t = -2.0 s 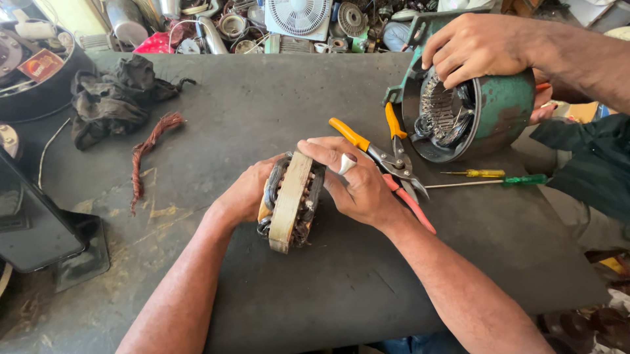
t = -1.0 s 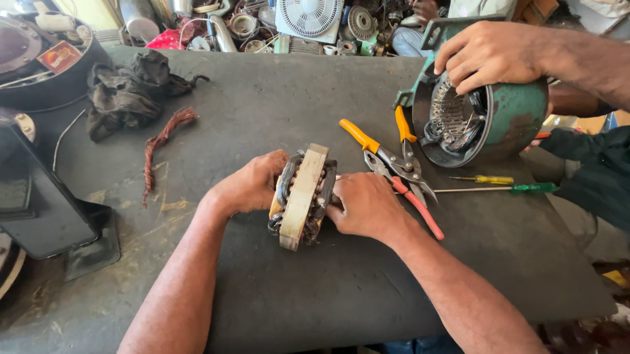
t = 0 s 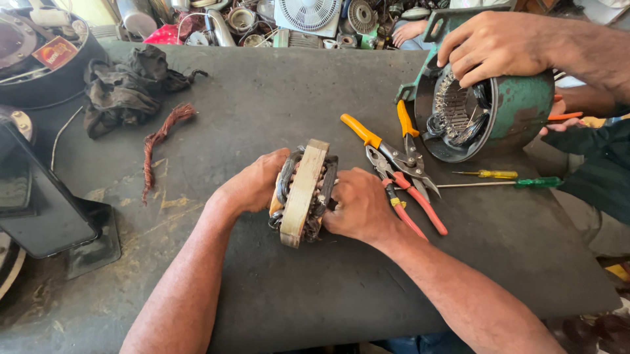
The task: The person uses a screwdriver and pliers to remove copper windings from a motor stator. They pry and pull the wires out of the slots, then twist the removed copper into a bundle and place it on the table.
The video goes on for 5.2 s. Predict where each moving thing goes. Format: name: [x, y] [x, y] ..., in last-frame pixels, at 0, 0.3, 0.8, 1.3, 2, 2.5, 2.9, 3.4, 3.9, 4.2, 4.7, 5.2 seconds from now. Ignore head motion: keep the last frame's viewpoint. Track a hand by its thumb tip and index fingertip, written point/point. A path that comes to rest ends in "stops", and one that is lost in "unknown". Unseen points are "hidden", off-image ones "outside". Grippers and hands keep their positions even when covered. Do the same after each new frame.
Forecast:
small motor stator: [304, 192] [305, 192] [306, 184] [299, 182] [336, 174] [340, 169] [337, 170] [325, 183] [336, 175] [353, 165] [344, 179] [340, 179]
bundle of copper winding wire: hidden hidden hidden hidden hidden hidden hidden [313, 158] [312, 164] [324, 155] [284, 132] [267, 114]
left hand: [290, 185]/[295, 169] [294, 185]/[301, 163] [296, 182]/[305, 157] [296, 178]/[301, 147] [328, 170]/[337, 151] [327, 168]/[339, 145] [332, 172]/[346, 149] [316, 175]/[317, 160] [311, 186]/[308, 164] [321, 180]/[320, 162] [304, 163]/[295, 138] [294, 133]/[282, 114]
right hand: [322, 205]/[330, 199] [315, 205]/[322, 195] [332, 206]/[341, 189] [335, 185]/[345, 177] [277, 214]/[289, 186] [294, 221]/[311, 179] [322, 225]/[346, 174] [294, 231]/[316, 154] [327, 210]/[331, 144] [361, 164]/[360, 117] [349, 189]/[341, 136] [348, 153]/[341, 123]

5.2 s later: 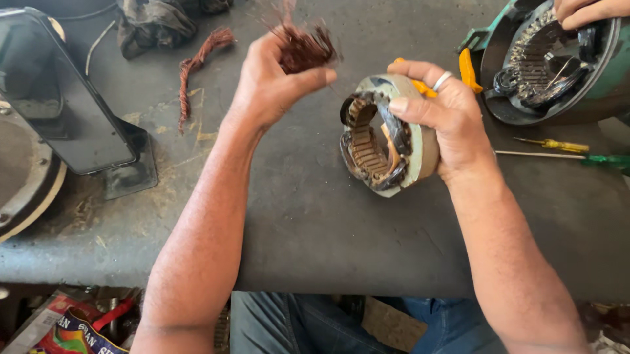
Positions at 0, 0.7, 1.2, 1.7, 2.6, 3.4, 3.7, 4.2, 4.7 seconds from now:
small motor stator: [388, 135] [413, 104] [409, 104] [420, 97] stops
bundle of copper winding wire: [303, 49] [280, 30] [261, 47] [294, 57] [385, 83] [337, 94] [362, 85] [322, 108] [331, 102]
left hand: [332, 76]/[319, 52] [304, 43]/[293, 34] [283, 42]/[275, 51] unknown
right hand: [399, 105]/[392, 69] [433, 66]/[436, 45] [436, 65]/[437, 48] [477, 100]/[480, 90] [351, 136]/[462, 26] [359, 116]/[357, 88] [294, 177]/[311, 113] [362, 117]/[353, 76] [341, 114]/[339, 88]

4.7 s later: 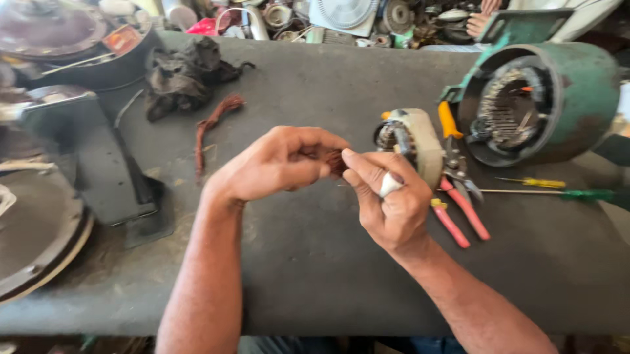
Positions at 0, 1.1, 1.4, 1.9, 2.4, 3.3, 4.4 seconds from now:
bundle of copper winding wire: [334, 161] [321, 167] [333, 159] [328, 158] [331, 159] [333, 161] [342, 182]
left hand: [323, 171]/[344, 152] [331, 174]/[328, 163] [345, 166]/[339, 158] [351, 168]/[342, 160] [337, 167]/[336, 160] [329, 162]/[329, 151] [327, 176]/[325, 162]
right hand: [343, 171]/[341, 151] [329, 200]/[343, 137] [335, 180]/[347, 140] [345, 177]/[340, 170] [343, 176]/[334, 147] [316, 199]/[353, 139] [330, 197]/[334, 173]

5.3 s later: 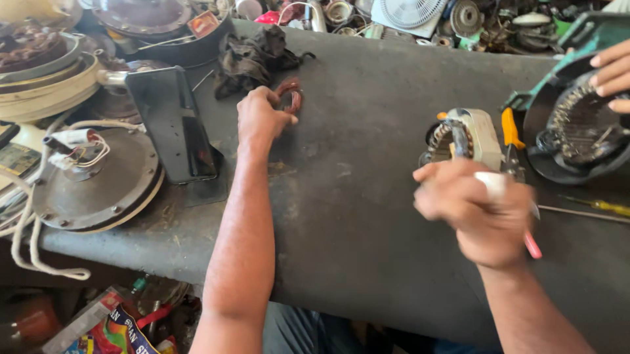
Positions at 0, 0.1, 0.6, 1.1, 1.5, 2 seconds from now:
small motor stator: [463, 146] [463, 146] [463, 146] [480, 171] [464, 175] [387, 165]
bundle of copper winding wire: [294, 103] [288, 105] [289, 117] stops
left hand: [292, 121]/[274, 106] [292, 123]/[273, 108] [375, 118]/[360, 112] [508, 155]/[486, 113] [414, 178]/[440, 135] [408, 151]/[391, 127]
right hand: [439, 183]/[439, 167] [505, 169]/[502, 156] outside outside [498, 145]/[494, 123] [418, 192]/[420, 151]

